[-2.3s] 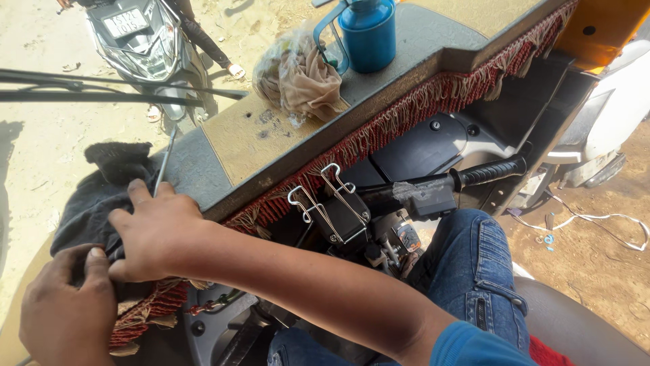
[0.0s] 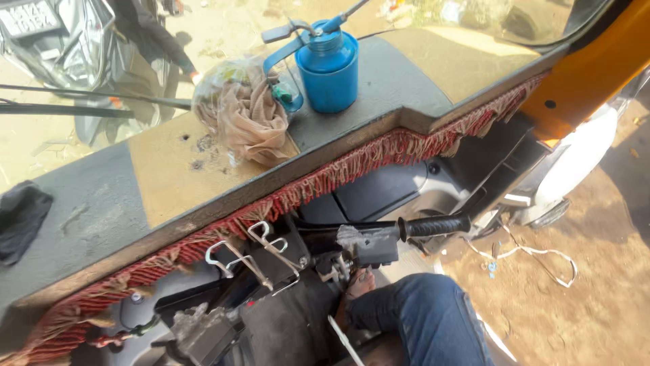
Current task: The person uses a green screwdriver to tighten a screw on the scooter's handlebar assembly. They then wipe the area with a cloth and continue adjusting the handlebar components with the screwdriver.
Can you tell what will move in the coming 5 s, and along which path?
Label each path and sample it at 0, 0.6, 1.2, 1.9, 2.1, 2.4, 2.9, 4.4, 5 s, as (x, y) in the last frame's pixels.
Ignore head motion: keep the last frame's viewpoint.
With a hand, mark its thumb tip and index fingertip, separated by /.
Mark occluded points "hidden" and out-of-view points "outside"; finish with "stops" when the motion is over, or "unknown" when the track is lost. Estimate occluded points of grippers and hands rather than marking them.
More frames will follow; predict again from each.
green-handled screwdriver: (354, 356) (399, 287) (398, 278) (391, 274) (390, 272) (389, 273) (385, 279) (384, 285) (404, 281)
right hand: (356, 361)/(354, 334) (392, 318)/(389, 310) (399, 310)/(394, 298) (389, 303)/(387, 290) (384, 299)/(378, 283) (386, 297)/(380, 281) (391, 303)/(402, 260) (388, 266)/(381, 287) (417, 279)/(388, 284)

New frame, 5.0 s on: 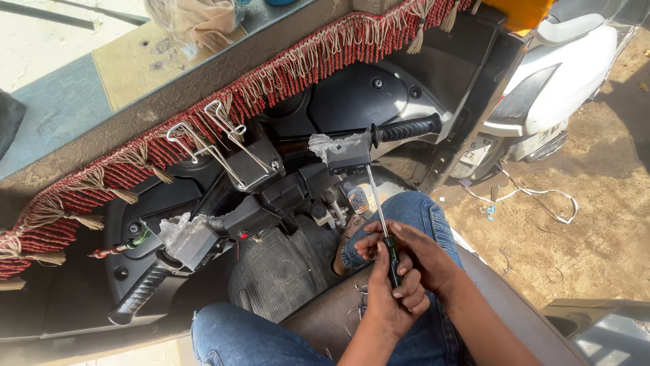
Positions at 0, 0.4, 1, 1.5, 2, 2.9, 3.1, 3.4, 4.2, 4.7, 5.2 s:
green-handled screwdriver: (384, 227) (374, 225) (378, 229) (371, 230) (371, 231) (372, 233) (367, 234) (368, 230) (366, 233) (376, 233) (378, 231)
left hand: (377, 245)/(401, 270) (390, 267)/(376, 262) (377, 273)/(389, 270) (383, 276)/(374, 268) (368, 275)/(374, 266) (368, 278)/(388, 289) (359, 277)/(374, 283) (372, 280)/(371, 285) (360, 286)/(384, 303) (387, 287)/(392, 291) (402, 291)/(384, 281)
right hand: (393, 222)/(369, 230) (372, 220)/(360, 225) (388, 238)/(364, 235) (359, 253)/(363, 235) (364, 266)/(367, 226) (376, 252)/(357, 241) (375, 266)/(357, 236) (360, 255)/(352, 240) (372, 267)/(355, 236) (378, 264)/(371, 228) (382, 266)/(372, 227)

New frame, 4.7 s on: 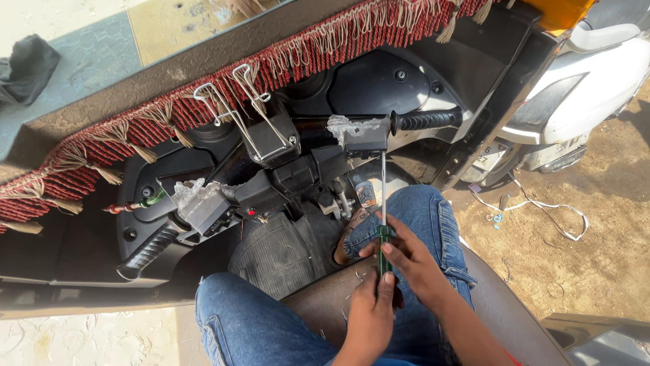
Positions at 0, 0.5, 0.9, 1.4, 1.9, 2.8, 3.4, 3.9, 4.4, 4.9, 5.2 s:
green-handled screwdriver: (384, 220) (387, 219) (388, 217) (387, 218) (383, 220) (377, 221) (382, 219) (412, 208) (375, 227) (322, 262) (320, 258)
left hand: (390, 273)/(394, 279) (404, 279)/(387, 268) (396, 268)/(411, 283) (398, 277)/(385, 281) (390, 271)/(390, 279) (384, 272)/(395, 284) (383, 268)/(394, 277) (401, 273)/(389, 269) (356, 247)/(358, 242) (325, 262)/(340, 269) (324, 260)/(332, 273)
right hand: (384, 248)/(379, 215) (388, 251)/(381, 215) (403, 255)/(367, 237) (386, 255)/(373, 238) (381, 250)/(373, 238) (388, 255)/(369, 238) (391, 257)/(368, 243) (409, 243)/(394, 231) (370, 274)/(366, 258) (377, 209)/(366, 215) (386, 152)/(380, 157)

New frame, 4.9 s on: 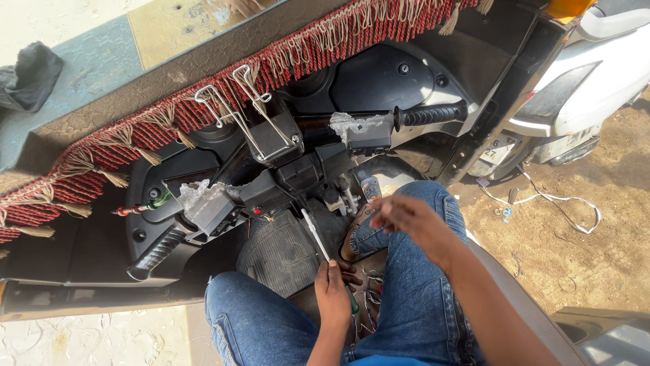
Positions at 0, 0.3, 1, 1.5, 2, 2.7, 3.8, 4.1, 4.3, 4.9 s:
green-handled screwdriver: (329, 261) (326, 258) (329, 256) (328, 255) (326, 255) (321, 252) stops
left hand: (332, 261)/(347, 268) (330, 260)/(339, 272) (331, 258)/(331, 269) (330, 255)/(329, 265) (329, 255)/(328, 265) (324, 252)/(326, 265) stops
right hand: (384, 208)/(372, 214) (392, 150)/(386, 155) (389, 150)/(389, 152) (395, 150)/(392, 152) (389, 144)/(392, 151) (391, 150)/(389, 150) (393, 145)/(391, 151) stops

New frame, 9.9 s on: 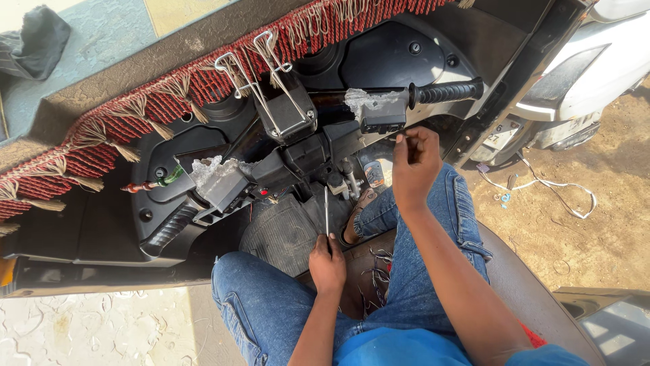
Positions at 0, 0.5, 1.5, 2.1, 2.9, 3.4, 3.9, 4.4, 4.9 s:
small black screw: hidden hidden hidden hidden hidden hidden (390, 142) (391, 139) (366, 158)
right hand: (400, 135)/(406, 136) (396, 132)/(405, 134) (400, 126)/(398, 134) (404, 130)/(396, 139) (398, 127)/(401, 132) (400, 125)/(393, 137) (398, 138)/(403, 140) (398, 137)/(398, 144) (376, 154)/(377, 156)

